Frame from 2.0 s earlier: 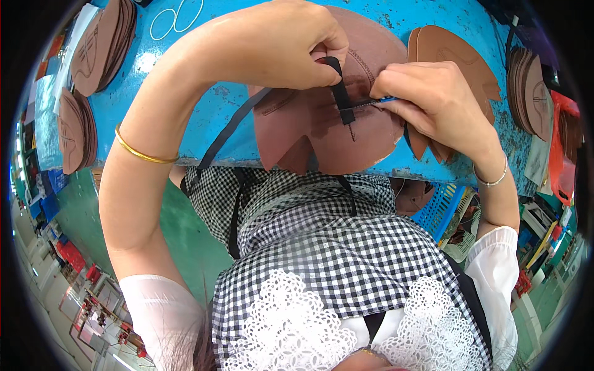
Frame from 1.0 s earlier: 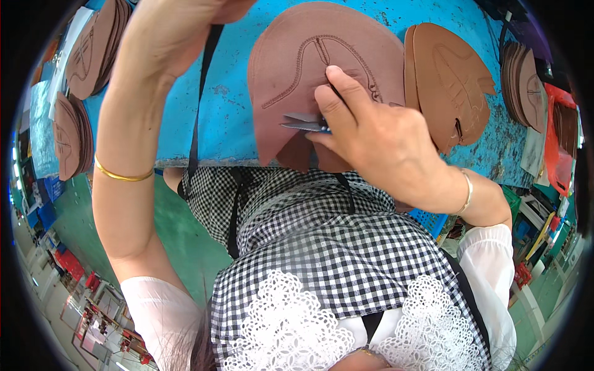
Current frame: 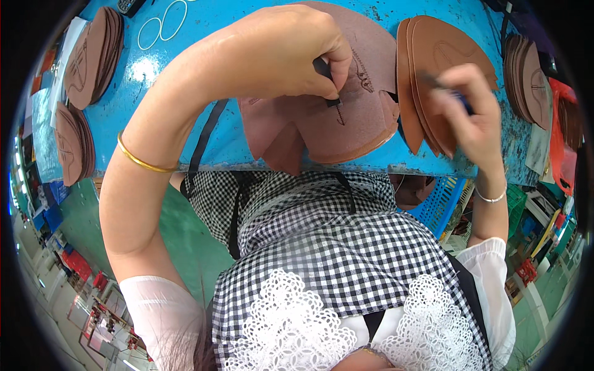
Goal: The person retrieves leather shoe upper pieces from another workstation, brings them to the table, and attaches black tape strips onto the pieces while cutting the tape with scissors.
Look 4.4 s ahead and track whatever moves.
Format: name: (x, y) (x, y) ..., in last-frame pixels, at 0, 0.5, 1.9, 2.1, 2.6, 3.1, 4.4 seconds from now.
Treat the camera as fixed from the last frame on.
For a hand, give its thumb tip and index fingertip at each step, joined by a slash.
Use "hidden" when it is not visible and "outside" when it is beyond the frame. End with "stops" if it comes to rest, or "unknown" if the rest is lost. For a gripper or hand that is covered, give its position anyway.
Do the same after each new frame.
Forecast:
blue-handled thread snips: (445, 90) (361, 93) hidden hidden (438, 86) (357, 90) (300, 113)
long black tape strip: (322, 70) (314, 58) (183, 104) (190, 131) (332, 82) (311, 62) (200, 127)
brown leather shoe upper: (325, 104) (325, 104) (468, 64) (466, 80) (459, 62) stops
left hand: (331, 88)/(320, 79) (325, 59)/(310, 52) outside (319, 63)/(314, 62) (326, 91)/(318, 76) (313, 71)/(300, 63) (206, 61)/(216, 56)
right hand: (437, 94)/(439, 82) (370, 101)/(370, 87) (508, 79)/(490, 49) (517, 106)/(510, 90) (432, 84)/(429, 67) (368, 95)/(369, 82) (318, 128)/(334, 100)

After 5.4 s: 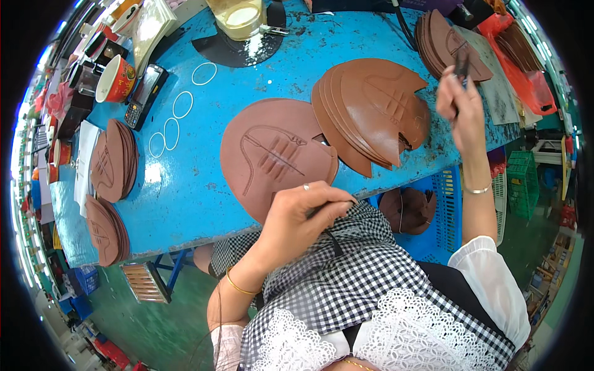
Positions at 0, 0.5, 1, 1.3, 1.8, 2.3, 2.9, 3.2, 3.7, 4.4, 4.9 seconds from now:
blue-handled thread snips: (461, 72) (355, 133) (394, 83) (318, 176) (302, 81) (319, 104) (315, 115) (319, 128) (304, 173) (282, 156) (269, 208)
long black tape strip: (332, 239) (307, 202) (244, 207) (283, 224) (264, 221) (175, 223) (269, 168) (271, 166) (263, 163) (253, 156) (204, 219)
brown leather shoe upper: (277, 158) (277, 158) (277, 158) (277, 158) (277, 158) (275, 178) (269, 192) stops
left hand: (344, 207)/(345, 203) (311, 234)/(306, 227) (135, 304)/(140, 295) (285, 254)/(261, 213) (258, 233)/(255, 230) (170, 232)/(171, 233) (279, 184)/(275, 181) (280, 177)/(275, 174) (265, 168)/(252, 163) (261, 165)/(256, 161) (223, 131)/(229, 131)
right hand: (449, 83)/(439, 79) (337, 156)/(333, 157) (398, 90)/(382, 99) (305, 205)/(309, 211) (293, 93)/(302, 90) (300, 117)/(309, 105) (312, 128)/(316, 124) (317, 140)/(317, 133) (312, 172)/(306, 163) (285, 159)/(291, 141) (293, 195)/(278, 184)

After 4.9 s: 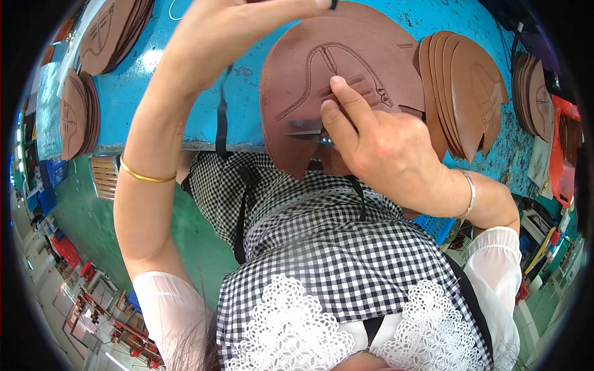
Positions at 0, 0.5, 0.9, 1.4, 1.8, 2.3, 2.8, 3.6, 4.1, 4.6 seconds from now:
blue-handled thread snips: (313, 132) (509, 89) (469, 91) (384, 103) (374, 73) (349, 127) (330, 127) (433, 111) (381, 119) (388, 119)
long black tape strip: (223, 116) (313, 62) (344, 91) (329, 71) (325, 69) (315, 29) (212, 95) (209, 113) stops
brown leather shoe upper: (332, 93) (469, 89) (463, 86) stops
left hand: (319, 5)/(321, 11) (334, 80)/(333, 76) (342, 100)/(335, 90) (326, 79)/(316, 74) (324, 76)/(312, 72) (332, 36)/(332, 39) outside (258, 1)/(254, 8) (244, 5)/(246, 10) (235, 10)/(245, 6)
right hand: (350, 128)/(341, 106) (518, 106)/(514, 92) (465, 98)/(462, 84) (391, 107)/(393, 95) (375, 83)/(384, 66) (376, 122)/(358, 97) (347, 133)/(350, 107) (393, 110)/(397, 86) (369, 126)/(365, 105) (376, 119)/(371, 106)

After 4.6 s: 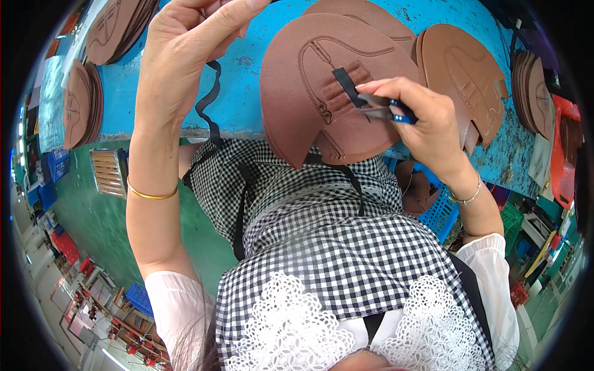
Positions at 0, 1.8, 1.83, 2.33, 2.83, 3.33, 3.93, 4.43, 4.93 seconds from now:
blue-handled thread snips: (387, 109) (370, 114) (370, 115) (366, 64) (339, 114) (449, 83) (524, 74) (395, 95) (373, 88)
long black tape strip: (209, 97) (325, 76) (321, 74) (319, 68) (296, 34) (190, 101) (342, 83) (335, 86) (315, 67)
brown leather shoe upper: hidden (328, 106) (328, 106) (328, 106) (328, 106) (419, 36) (451, 51) stops
left hand: (238, 0)/outside (326, 82)/(315, 71) (323, 79)/(310, 69) (321, 81)/(310, 73) (315, 50)/(307, 51) outside (335, 96)/(331, 90) (336, 100)/(332, 92) (319, 81)/(305, 77)
right hand: (375, 110)/(370, 96) (386, 108)/(387, 97) (387, 108)/(388, 95) (369, 79)/(370, 57) (361, 111)/(349, 86) (439, 69)/(432, 37) (510, 80)/(503, 65) (399, 103)/(398, 93) (379, 95)/(375, 82)

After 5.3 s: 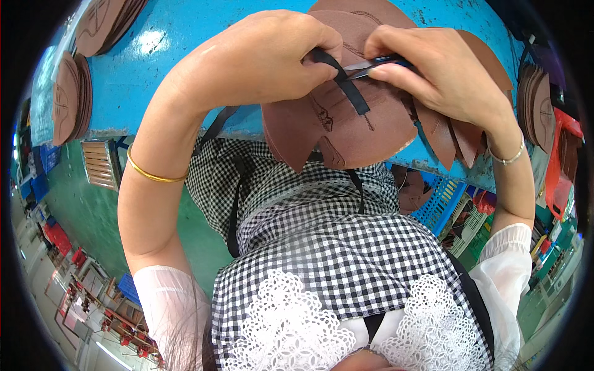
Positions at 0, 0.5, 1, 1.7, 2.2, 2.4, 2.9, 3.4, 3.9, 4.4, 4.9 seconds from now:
blue-handled thread snips: (373, 66) (333, 129) (377, 114) (433, 98) (370, 79) (385, 74) (401, 80) (343, 88) (532, 126) (491, 134) (460, 139)
long black tape strip: (326, 59) (310, 3) (183, 112) (348, 84) (332, 64) (328, 69) (280, 6) (276, 86) (279, 82) (377, 179) (350, 179)
brown leather shoe upper: (339, 102) (339, 102) (467, 65) (482, 74) (482, 74) (482, 74) (482, 74) (482, 74) hidden hidden hidden
brown leather shoe upper: hidden hidden (344, 106) (344, 106) (344, 106) (344, 106) (344, 106) (339, 105) (470, 85) (506, 91) (506, 91)
left hand: (331, 72)/(322, 64) (313, 10)/(310, 15) outside (341, 85)/(332, 74) (331, 65)/(318, 56) (329, 74)/(317, 64) (294, 21)/(288, 18) (297, 85)/(295, 80) (302, 88)/(299, 81) (441, 172)/(470, 130) (410, 156)/(402, 152)
right hand: (377, 75)/(382, 55) (364, 127)/(356, 105) (511, 89)/(497, 53) (433, 94)/(430, 78) (382, 87)/(382, 70) (382, 83)/(389, 60) (393, 88)/(390, 66) (360, 92)/(361, 80) (525, 112)/(518, 107) (473, 157)/(478, 146) (434, 154)/(436, 154)

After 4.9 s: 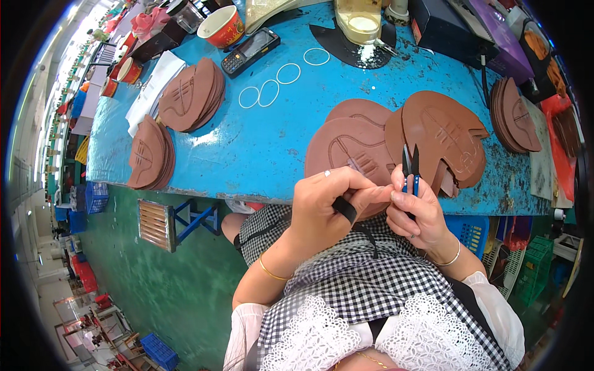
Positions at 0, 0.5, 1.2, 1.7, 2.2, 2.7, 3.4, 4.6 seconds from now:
blue-handled thread snips: (410, 174) (418, 143) (397, 121) (388, 131) (377, 143) (363, 158) (380, 205) (374, 163)
long black tape strip: (344, 209) (304, 213) (336, 233) (327, 228) (255, 212) (306, 213) (335, 221) (336, 156)
stack of brown leather shoe uppers: (351, 153) (351, 153) (355, 166) (363, 142) (350, 159) (327, 159) stops
left hand: (375, 191)/(368, 189) (332, 200)/(320, 210) (348, 225)/(349, 210) (342, 213)/(344, 203) (253, 207)/(261, 216) (285, 181)/(318, 200) (330, 222)/(324, 218) (338, 160)/(328, 148)
right hand: (395, 189)/(398, 189) (402, 155)/(390, 153) (385, 129)/(394, 125) (379, 127)/(383, 103) (369, 141)/(370, 121) (347, 171)/(341, 177) (362, 218)/(354, 205) (377, 166)/(373, 157)

